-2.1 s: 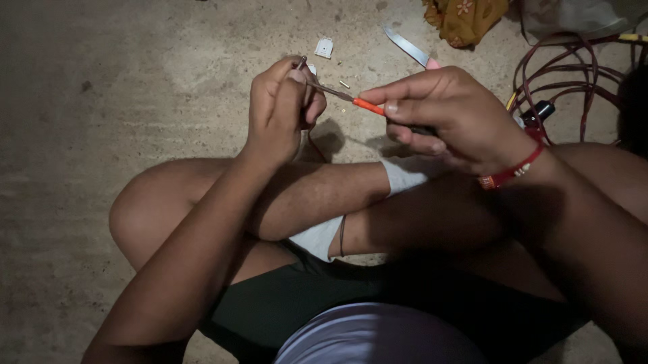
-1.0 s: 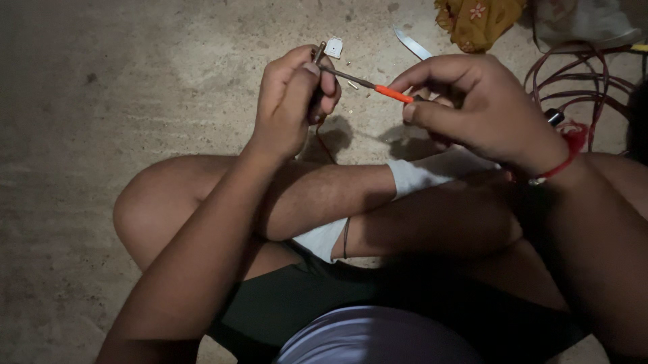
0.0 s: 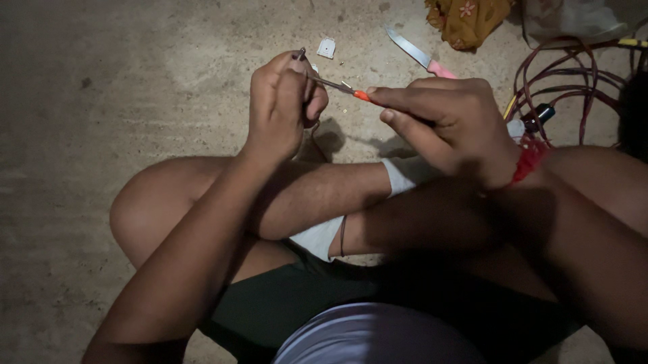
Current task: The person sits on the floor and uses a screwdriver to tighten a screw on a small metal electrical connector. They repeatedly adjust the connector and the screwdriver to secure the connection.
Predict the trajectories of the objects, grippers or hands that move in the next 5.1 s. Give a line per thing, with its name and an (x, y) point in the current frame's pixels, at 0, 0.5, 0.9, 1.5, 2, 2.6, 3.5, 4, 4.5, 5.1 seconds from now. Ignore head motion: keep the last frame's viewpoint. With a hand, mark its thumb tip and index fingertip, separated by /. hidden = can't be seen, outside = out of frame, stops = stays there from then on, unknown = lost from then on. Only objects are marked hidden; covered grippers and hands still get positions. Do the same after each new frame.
orange and black screwdriver: (364, 97) (372, 97) (363, 88) (362, 100) (366, 108) (369, 108) (392, 82) (394, 80) (390, 81) (369, 79)
small metal connector pin: (301, 56) (302, 54) (303, 50) (304, 58) (304, 59) (306, 57) (318, 42) (319, 43) (316, 43) (306, 43)
red and black electrical wire: (305, 113) (311, 130) hidden hidden hidden hidden (311, 101) (309, 140) (314, 145) (307, 97)
left hand: (297, 61)/(303, 91) (299, 62)/(304, 93) (299, 61)/(305, 90) (298, 68)/(307, 94) (298, 68)/(307, 92) (301, 64)/(308, 92) (309, 50)/(320, 48) (306, 49)/(322, 51) stops
right hand: (388, 115)/(375, 96) (392, 113)/(379, 96) (388, 110)/(375, 91) (382, 119)/(372, 101) (383, 119)/(369, 106) (395, 110)/(371, 104) (411, 89)/(393, 80) (410, 97)/(396, 75) (409, 92)/(392, 75) (395, 102)/(376, 81)

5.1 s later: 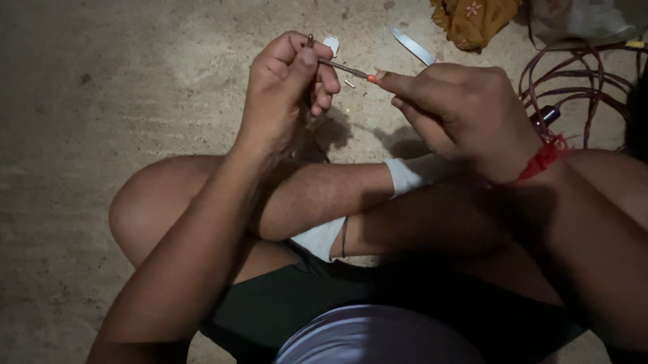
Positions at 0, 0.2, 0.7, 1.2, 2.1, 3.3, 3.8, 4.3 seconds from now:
orange and black screwdriver: (373, 79) (374, 79) (373, 78) (366, 85) (375, 91) (385, 82) (372, 84) (373, 95)
right hand: (398, 103)/(380, 81) (398, 101)/(382, 81) (398, 101)/(384, 79) (391, 109)/(375, 88) (395, 97)/(372, 83) (405, 96)/(394, 76) (396, 103)/(384, 84) (392, 105)/(378, 91)

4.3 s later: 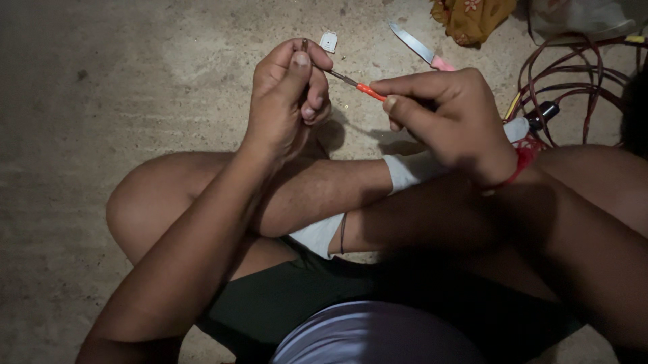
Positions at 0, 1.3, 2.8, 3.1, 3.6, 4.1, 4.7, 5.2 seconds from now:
orange and black screwdriver: (372, 93) (371, 95) (395, 77) (394, 77) (389, 81) (389, 81) (388, 81) (351, 77)
small metal connector pin: (305, 45) (309, 52) (324, 41) (323, 40) (321, 39) (317, 39) (316, 39) (305, 38)
red and black electrical wire: (303, 99) (307, 103) (316, 91) (316, 89) (317, 89) (315, 88) (315, 89) (307, 92)
left hand: (303, 52)/(322, 64) (307, 55)/(327, 70) (314, 54)/(328, 38) (311, 45)/(329, 40) (308, 41)/(334, 42) (305, 41)/(329, 43) (308, 42)/(328, 48) (293, 37)/(316, 48)
right hand: (391, 103)/(377, 89) (387, 104)/(373, 91) (423, 80)/(394, 72) (418, 82)/(393, 72) (408, 89)/(388, 76) (408, 88)/(389, 77) (406, 98)/(387, 77) (387, 108)/(362, 83)

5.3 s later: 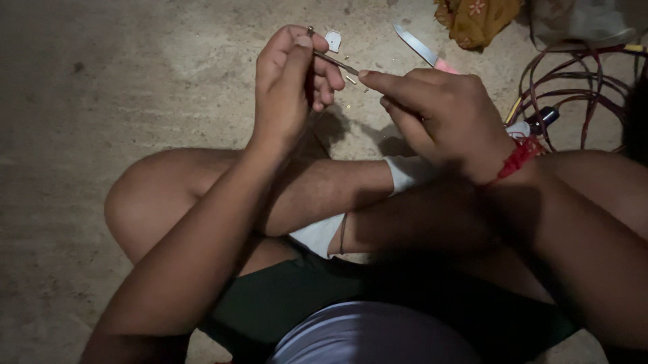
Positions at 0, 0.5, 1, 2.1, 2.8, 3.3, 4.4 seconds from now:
orange and black screwdriver: (356, 73) (359, 74) (364, 78) (369, 93) (374, 102) (376, 88) (381, 86)
left hand: (301, 37)/(320, 45) (300, 31)/(328, 49) (297, 30)/(331, 49) (298, 40)/(323, 60) (298, 38)/(328, 61) (287, 35)/(327, 45) (301, 37)/(335, 50)

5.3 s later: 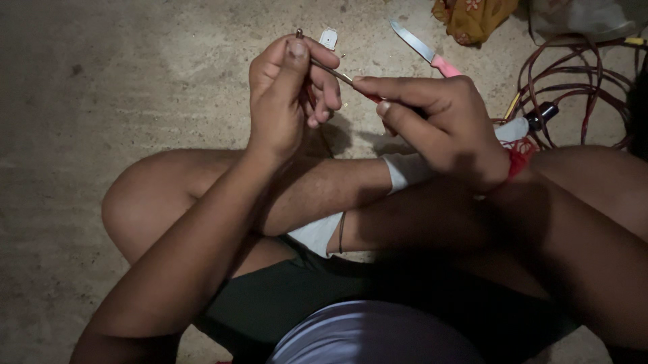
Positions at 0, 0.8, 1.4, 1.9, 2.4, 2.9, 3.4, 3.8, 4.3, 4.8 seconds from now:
orange and black screwdriver: (369, 95) (367, 98) (369, 97) (366, 99) (366, 100) (372, 92) (382, 86) (390, 78) (396, 44) (394, 46)
small metal connector pin: (300, 34) (299, 35) (301, 36) (301, 37) (300, 37) (299, 39) (313, 38) (320, 33) (372, 67) (376, 82)
red and black electrical wire: (310, 95) (310, 97) (311, 97) (310, 98) (310, 97) (310, 87) (316, 85) (320, 83) (341, 105) (349, 99)
left hand: (291, 40)/(327, 62) (291, 40)/(326, 64) (293, 40)/(329, 64) (291, 42)/(329, 67) (289, 43)/(327, 68) (288, 39)/(333, 52) (298, 49)/(319, 41) (310, 43)/(317, 35) (355, 75)/(346, 57) (354, 70)/(355, 71)
right hand: (387, 110)/(361, 87) (387, 106)/(359, 86) (387, 108)/(360, 87) (387, 106)/(358, 86) (390, 106)/(358, 87) (397, 98)/(365, 79) (408, 94)/(374, 74) (415, 83)/(383, 63) (386, 76)/(384, 74) (390, 76)/(382, 77)

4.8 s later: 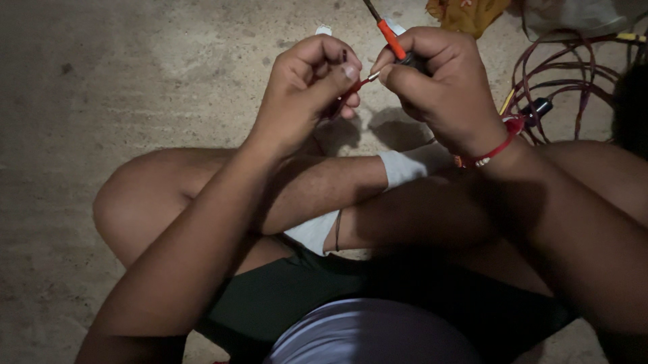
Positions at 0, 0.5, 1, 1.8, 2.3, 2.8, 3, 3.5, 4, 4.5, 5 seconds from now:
orange and black screwdriver: (392, 40) (394, 41) (389, 39) (374, 65) (373, 65) (357, 62) (357, 62) (358, 62) (346, 62) (337, 66) (335, 71)
small metal connector pin: (374, 77) (375, 74) (334, 33) (317, 21) (315, 21) (312, 25) (312, 26) (313, 26) (314, 30) (313, 36) (315, 38)
red and black electrical wire: (347, 95) (349, 78) (309, 87) (299, 89) (299, 89) (298, 92) (297, 88) (300, 88) (302, 91) (308, 92) (310, 94)
left hand: (351, 66)/(353, 66) (366, 82)/(361, 74) (318, 39)/(332, 44) (303, 24)/(319, 36) (303, 23)/(321, 36) (304, 26)/(316, 42) (301, 30)/(316, 42) (300, 28)/(321, 40) (304, 28)/(328, 45) (306, 37)/(327, 54) (305, 41)/(327, 60)
right hand: (388, 71)/(380, 73) (382, 71)/(379, 69) (398, 57)/(392, 45) (388, 76)/(367, 53) (386, 74)/(361, 46) (384, 85)/(358, 52) (386, 86)/(358, 52) (386, 89)/(359, 52) (385, 100)/(355, 56) (382, 110)/(346, 70) (379, 108)/(344, 71)

